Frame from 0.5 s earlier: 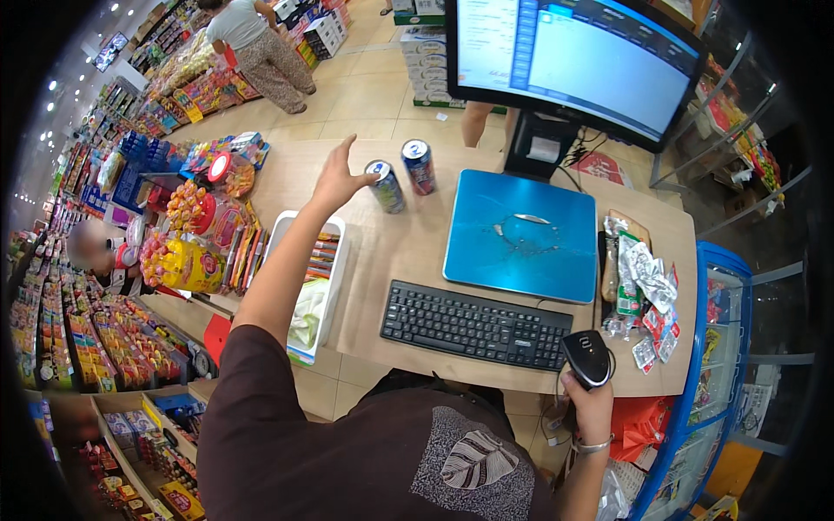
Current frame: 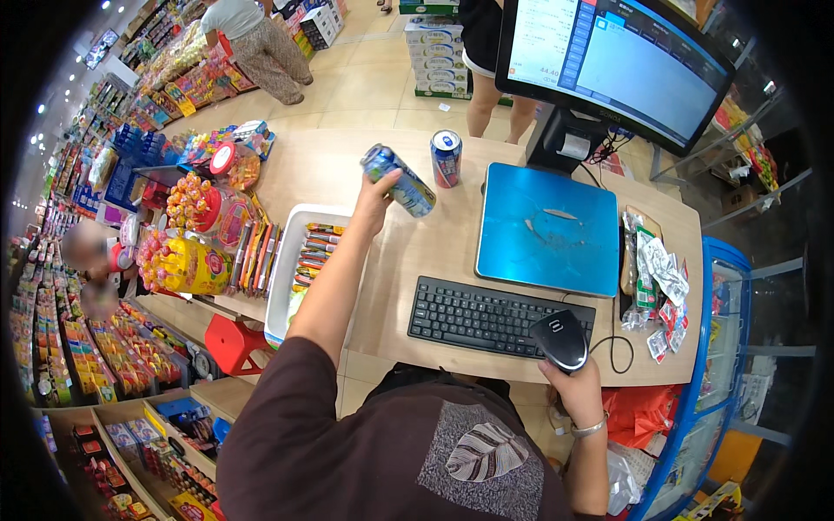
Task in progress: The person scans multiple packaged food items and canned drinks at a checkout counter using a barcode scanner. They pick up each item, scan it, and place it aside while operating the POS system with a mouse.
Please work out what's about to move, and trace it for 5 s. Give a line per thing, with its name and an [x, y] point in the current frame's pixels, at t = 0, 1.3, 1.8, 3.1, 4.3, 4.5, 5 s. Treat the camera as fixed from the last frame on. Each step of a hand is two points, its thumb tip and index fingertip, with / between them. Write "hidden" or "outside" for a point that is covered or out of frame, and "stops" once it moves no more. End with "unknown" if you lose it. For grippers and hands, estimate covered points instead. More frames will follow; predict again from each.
blue and green drink can: [400, 181] [639, 301] [720, 291] [705, 287] stops
blue and red drink can: [446, 159] [446, 159] [446, 159] [427, 150] [661, 285] [683, 301] [716, 321]
black handheld barcode scanner: [560, 340] [650, 400] [684, 402] [626, 372] [661, 379] [673, 389] [654, 417]
left hand: [396, 171]/[390, 162] [656, 250]/[660, 279] [733, 292]/[725, 255] [454, 146]/[412, 152] [696, 278]/[665, 242] [714, 294]/[690, 262] [717, 332]/[720, 303]
right hand: [543, 363]/[552, 354] [641, 424]/[655, 399] [676, 417]/[685, 401] [607, 391]/[616, 380] [663, 397]/[675, 383] [671, 407]/[684, 394] [647, 434]/[658, 419]

